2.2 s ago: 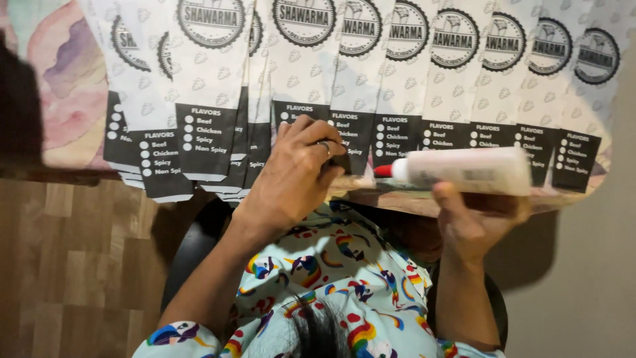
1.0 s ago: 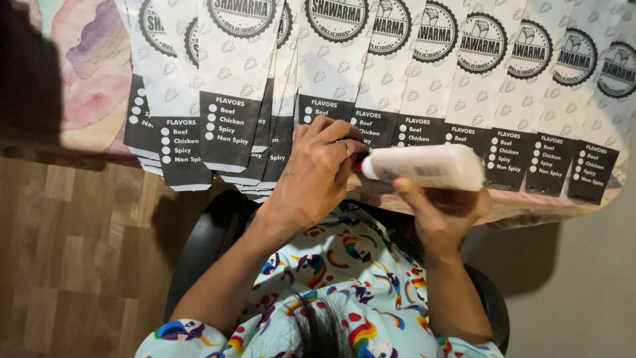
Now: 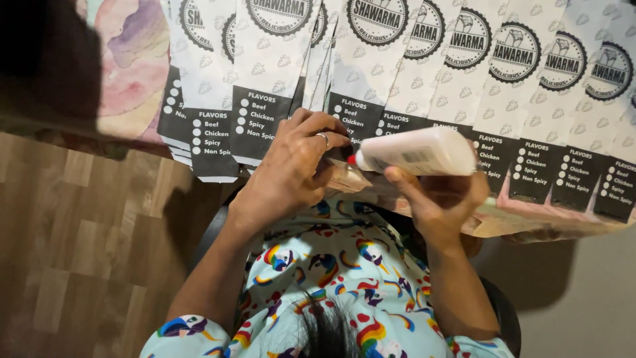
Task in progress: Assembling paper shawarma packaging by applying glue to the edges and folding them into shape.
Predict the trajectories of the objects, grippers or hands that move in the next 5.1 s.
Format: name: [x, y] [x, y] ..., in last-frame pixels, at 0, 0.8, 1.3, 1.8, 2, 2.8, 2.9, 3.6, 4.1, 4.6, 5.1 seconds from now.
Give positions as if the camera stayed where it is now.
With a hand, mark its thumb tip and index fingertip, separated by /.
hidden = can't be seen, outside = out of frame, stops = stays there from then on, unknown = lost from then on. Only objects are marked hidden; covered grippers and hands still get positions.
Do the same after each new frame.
white glue bottle with red tip: [415, 153] [424, 160] [441, 164] [600, 209] outside outside outside hidden hidden hidden hidden
printed shawarma paper bag: [368, 62] [368, 63] [370, 62] [375, 40] stops
printed shawarma paper bag: [626, 139] [626, 139] [626, 139] [626, 139] [626, 139] [626, 139] [626, 139] outside outside outside outside
left hand: [331, 166]/[349, 144] [338, 152]/[347, 144] [319, 149]/[348, 146] [366, 146]/[374, 139] [442, 155]/[450, 152] [581, 202]/[580, 193] [602, 209]/[592, 199] [623, 202]/[624, 197] [627, 210]/[628, 206] [631, 209]/[627, 208] [626, 205]/[614, 206]
right hand: [394, 172]/[448, 138] [402, 180]/[476, 169] [418, 182]/[501, 179] [587, 219]/[587, 191] outside outside outside outside outside outside outside

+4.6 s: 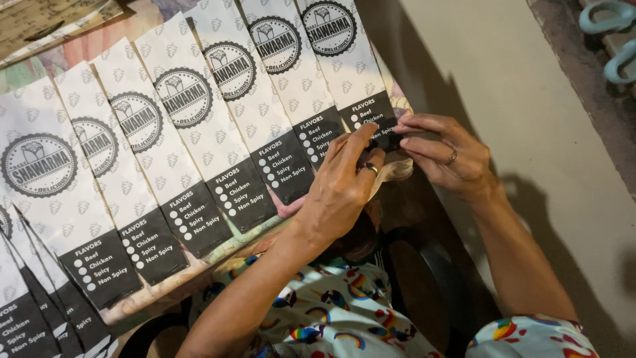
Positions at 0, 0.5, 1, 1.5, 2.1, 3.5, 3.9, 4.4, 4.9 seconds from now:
left hand: [376, 154]/[374, 155] [372, 151]/[370, 156] [373, 151]/[369, 154] [368, 156]/[364, 151] [372, 152]/[366, 144] [323, 177]/[322, 174] [321, 175]/[322, 175] [328, 180]/[327, 185] [327, 173]/[325, 180]
right hand: [399, 145]/[398, 143] [398, 141]/[396, 145] [394, 135]/[401, 140] [385, 129]/[406, 121] [394, 126]/[407, 123] [356, 162]/[346, 158] [348, 162]/[345, 155] [352, 168]/[355, 164] [350, 159]/[363, 159]

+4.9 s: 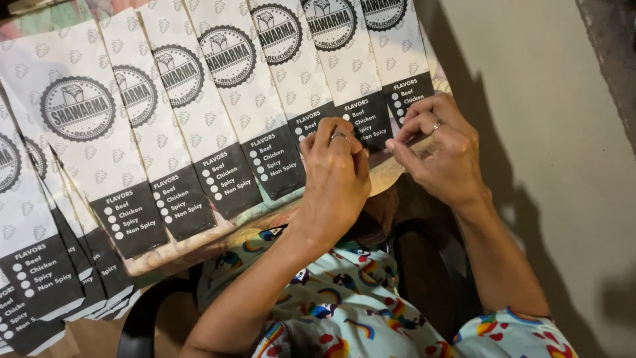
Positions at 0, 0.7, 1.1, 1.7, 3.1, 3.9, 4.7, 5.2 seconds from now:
left hand: [360, 151]/[357, 158] [365, 154]/[361, 150] [352, 159]/[360, 157] [327, 174]/[314, 177] [317, 178]/[317, 185] [318, 168]/[314, 173] [320, 178]/[318, 168] [275, 194]/[283, 196]
right hand: [387, 138]/[401, 139] [380, 133]/[381, 131] [377, 136]/[380, 129] [344, 161]/[342, 157] [342, 166]/[345, 164] [328, 155]/[338, 150] [333, 154]/[335, 148] [333, 153]/[330, 152]

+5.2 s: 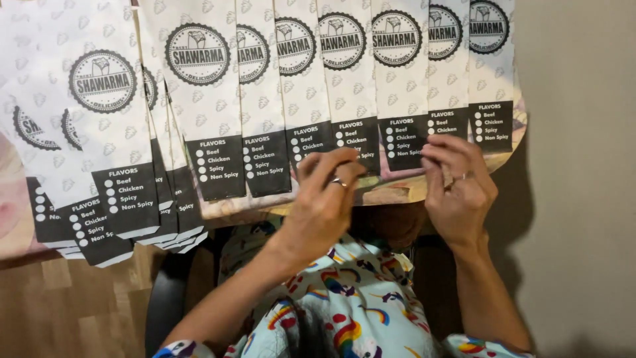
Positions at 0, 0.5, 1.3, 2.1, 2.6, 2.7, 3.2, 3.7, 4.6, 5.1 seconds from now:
left hand: [359, 175]/[364, 179] [346, 177]/[343, 177] [345, 180]/[344, 179] [344, 177]/[343, 181] [357, 178]/[349, 176] [352, 179]/[345, 178] [339, 182]/[341, 189] [300, 184]/[301, 186] [299, 193]/[295, 198] [290, 190]/[293, 191]
right hand: [421, 152]/[419, 150] [369, 175]/[370, 167] [373, 176]/[379, 178] [360, 169]/[362, 164] [369, 166]/[365, 163] [369, 167]/[365, 164] [371, 169]/[364, 164] [327, 177]/[323, 172] [337, 176]/[334, 175] [330, 181]/[329, 180]

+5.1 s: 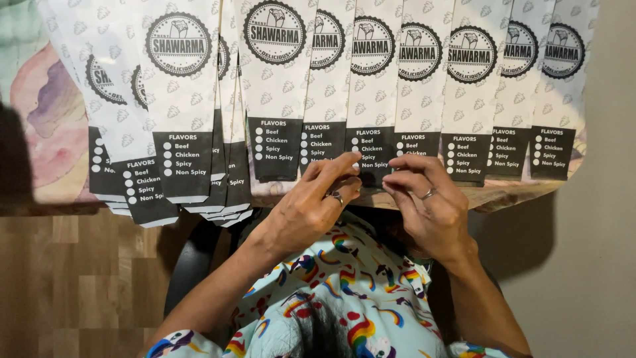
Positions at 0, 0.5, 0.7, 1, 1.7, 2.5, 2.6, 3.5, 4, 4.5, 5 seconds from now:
left hand: [352, 183]/[352, 185] [353, 185]/[350, 187] [354, 184]/[351, 186] [358, 186]/[354, 184] [352, 178]/[349, 182] [354, 177]/[354, 179] [353, 177]/[356, 178] [288, 178]/[297, 174] [300, 184]/[304, 188] [303, 182]/[296, 184] [307, 183]/[298, 189]
right hand: [386, 181]/[386, 179] [389, 180]/[389, 178] [383, 184]/[386, 181] [382, 183]/[385, 183] [368, 176]/[376, 175] [379, 173]/[378, 170] [369, 174]/[375, 168] [330, 180]/[332, 178] [334, 187]/[330, 181] [334, 185]/[332, 183] [332, 181]/[336, 184]

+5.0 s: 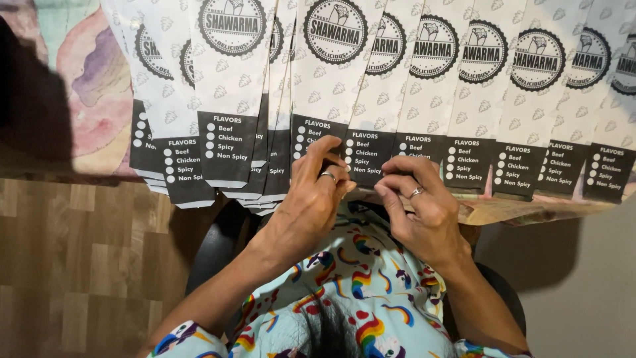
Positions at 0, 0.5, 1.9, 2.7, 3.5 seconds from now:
left hand: [353, 180]/[341, 185] [350, 180]/[340, 184] [281, 184]/[295, 165] [285, 187]/[289, 184] [296, 167]/[284, 164]
right hand: [378, 180]/[382, 184] [367, 176]/[372, 170] [337, 196]/[337, 174] [321, 194]/[322, 184] [322, 173]/[329, 180]

